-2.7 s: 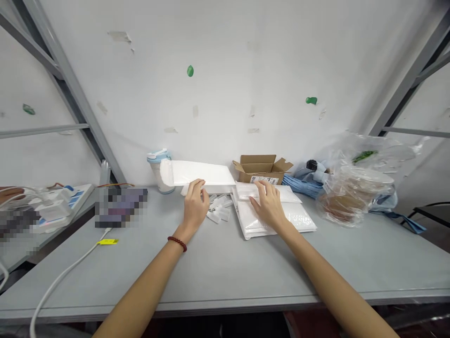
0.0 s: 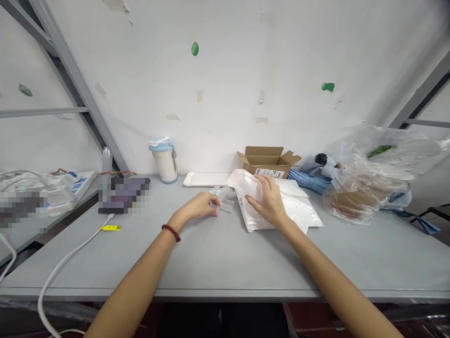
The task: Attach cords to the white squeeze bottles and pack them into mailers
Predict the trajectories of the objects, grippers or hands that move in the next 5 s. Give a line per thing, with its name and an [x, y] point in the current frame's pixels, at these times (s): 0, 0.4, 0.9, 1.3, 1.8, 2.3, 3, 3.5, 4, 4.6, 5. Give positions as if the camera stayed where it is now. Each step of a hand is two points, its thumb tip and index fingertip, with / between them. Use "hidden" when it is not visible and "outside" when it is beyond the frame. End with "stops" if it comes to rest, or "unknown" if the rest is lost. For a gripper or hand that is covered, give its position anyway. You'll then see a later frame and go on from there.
small white squeeze bottle: [217, 204] [207, 184] [220, 187] hidden hidden hidden hidden hidden hidden hidden hidden
small white squeeze bottle: hidden hidden hidden hidden hidden [224, 197] [215, 184] [227, 187] hidden hidden hidden
small white squeeze bottle: hidden hidden hidden hidden hidden hidden hidden hidden hidden [226, 198] [206, 180]
left hand: [219, 212]/[220, 208] [202, 174]/[200, 175] [222, 186]/[216, 183] [228, 187]/[229, 195] [222, 190]/[226, 191] [226, 203]/[229, 197] [213, 179]/[208, 177] [223, 188]/[222, 187] [230, 194]/[234, 191] [222, 202]/[228, 197] [210, 180]/[208, 175]
right hand: [248, 194]/[253, 176] [243, 199]/[249, 178] [244, 202]/[246, 182] [244, 202]/[244, 183] [246, 196]/[251, 180] [246, 197]/[252, 182] [243, 200]/[244, 186] [244, 200]/[245, 186] [244, 200]/[244, 186] [250, 193]/[254, 180] [248, 194]/[252, 181]

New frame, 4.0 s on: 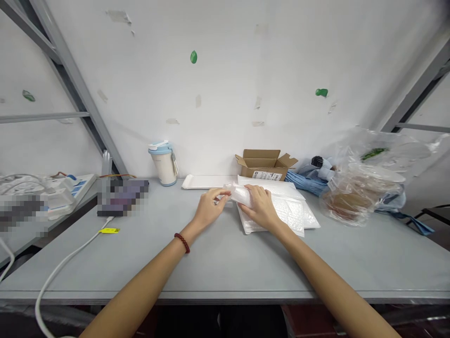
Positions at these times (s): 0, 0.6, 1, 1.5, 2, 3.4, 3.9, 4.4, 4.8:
white bubble mailer: [267, 207] [271, 203] [271, 204] [268, 206] [271, 203] [258, 200] [259, 200] [259, 200] [266, 199]
small white squeeze bottle: hidden [224, 201] [204, 182] [225, 188] hidden hidden hidden hidden hidden
left hand: [228, 197]/[232, 193] [220, 205]/[226, 199] [209, 183]/[206, 178] [224, 188]/[222, 183] [209, 186]/[208, 187] [231, 192]/[226, 212] [233, 196]/[230, 204] [227, 188]/[228, 202] [224, 188]/[225, 186]
right hand: [242, 202]/[242, 189] [248, 195]/[252, 182] [246, 197]/[250, 184] [242, 201]/[244, 187] [248, 194]/[252, 182] [242, 203]/[230, 193] [243, 203]/[232, 200] [244, 202]/[233, 197] [249, 199]/[240, 194]

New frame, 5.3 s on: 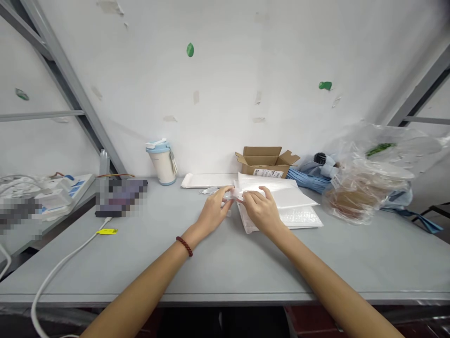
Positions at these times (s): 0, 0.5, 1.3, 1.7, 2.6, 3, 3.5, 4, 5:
white bubble mailer: [209, 180] [209, 180] [209, 180] [209, 180] [209, 180] [209, 180] [208, 179] [209, 179] [268, 171]
left hand: [232, 200]/[235, 188] [242, 204]/[241, 206] [256, 214]/[249, 236] [255, 216]/[249, 223] [249, 204]/[239, 209] [196, 189]/[203, 188] [192, 193]/[201, 187] [200, 191]/[198, 185] [233, 198]/[236, 182]
right hand: [244, 196]/[242, 199] [247, 191]/[249, 194] [248, 194]/[250, 196] [251, 191]/[256, 195] [256, 188]/[257, 193] [257, 187]/[257, 191] [255, 189]/[254, 191] [253, 190]/[252, 193] [256, 192]/[244, 183]

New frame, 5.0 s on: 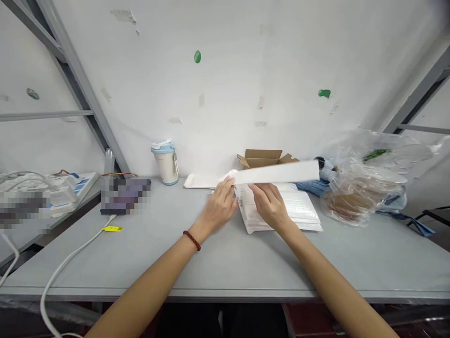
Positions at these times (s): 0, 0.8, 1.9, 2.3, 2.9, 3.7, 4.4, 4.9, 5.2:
white bubble mailer: [271, 174] [264, 186] [267, 206] [272, 198] stops
small white squeeze bottle: hidden hidden hidden [220, 204] [220, 202] [230, 194] hidden hidden hidden
small white squeeze bottle: [226, 212] [226, 212] [226, 212] [226, 212] [226, 212] [226, 212] [228, 221] [222, 193] [224, 189]
left hand: [236, 198]/[239, 183] [216, 183]/[221, 199] [233, 196]/[231, 200] [216, 198]/[214, 197] [214, 200]/[211, 204] [231, 194]/[233, 194] [219, 220]/[219, 219] [214, 190]/[214, 197] [219, 187]/[219, 189]
right hand: [258, 193]/[247, 185] [264, 191]/[252, 184] [240, 214]/[239, 185] [249, 199]/[252, 179] [249, 197]/[252, 179] [247, 201]/[248, 183] stops

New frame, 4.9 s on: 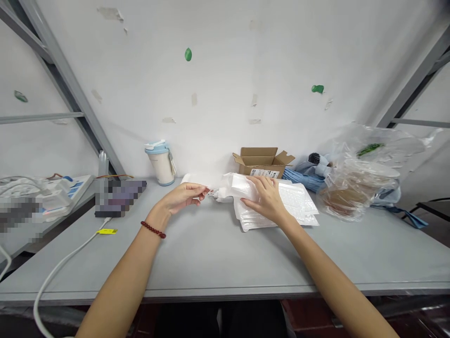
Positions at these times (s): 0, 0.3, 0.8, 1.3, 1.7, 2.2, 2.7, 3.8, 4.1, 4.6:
white bubble mailer: [266, 196] [264, 197] [266, 198] [264, 197] [263, 197] [256, 195] [265, 197] [270, 169] [270, 188] [268, 179]
left hand: [208, 190]/[209, 197] [214, 186]/[215, 188] [229, 198]/[235, 201] [226, 198]/[233, 209] [222, 190]/[225, 187] [228, 192]/[225, 201] [221, 185]/[227, 194] [233, 175]/[232, 183] [240, 183]/[237, 187] [220, 179]/[221, 179]
right hand: [243, 197]/[245, 179] [242, 199]/[243, 181] [240, 202]/[239, 184] [240, 201]/[240, 183] [242, 199]/[242, 183] [246, 198]/[232, 188] [247, 195]/[235, 195] [256, 184]/[254, 176] [252, 186]/[252, 185] [253, 188]/[252, 186]

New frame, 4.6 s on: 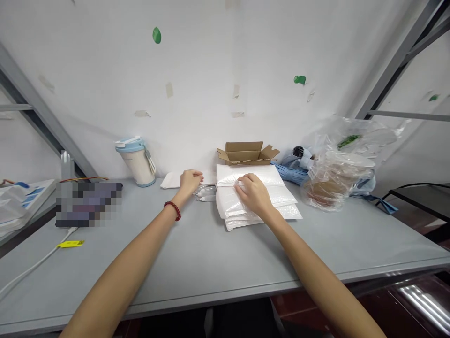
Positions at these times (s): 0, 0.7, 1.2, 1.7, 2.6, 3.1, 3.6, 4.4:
white bubble mailer: [176, 179] [191, 177] [170, 165] [186, 185] [222, 186] [231, 195] [228, 202] [231, 203]
left hand: [204, 177]/[206, 177] [187, 183]/[189, 184] [168, 174]/[170, 176] [215, 195]/[221, 195] [201, 188]/[202, 178] [213, 203]/[216, 193] [214, 197]/[215, 199] [197, 197]/[198, 197]
right hand: [238, 185]/[237, 182] [238, 185]/[238, 184] [238, 185]/[238, 181] [232, 190]/[222, 186] [226, 198]/[222, 182] [220, 208]/[218, 178] [217, 211]/[220, 177] [229, 191]/[229, 173]

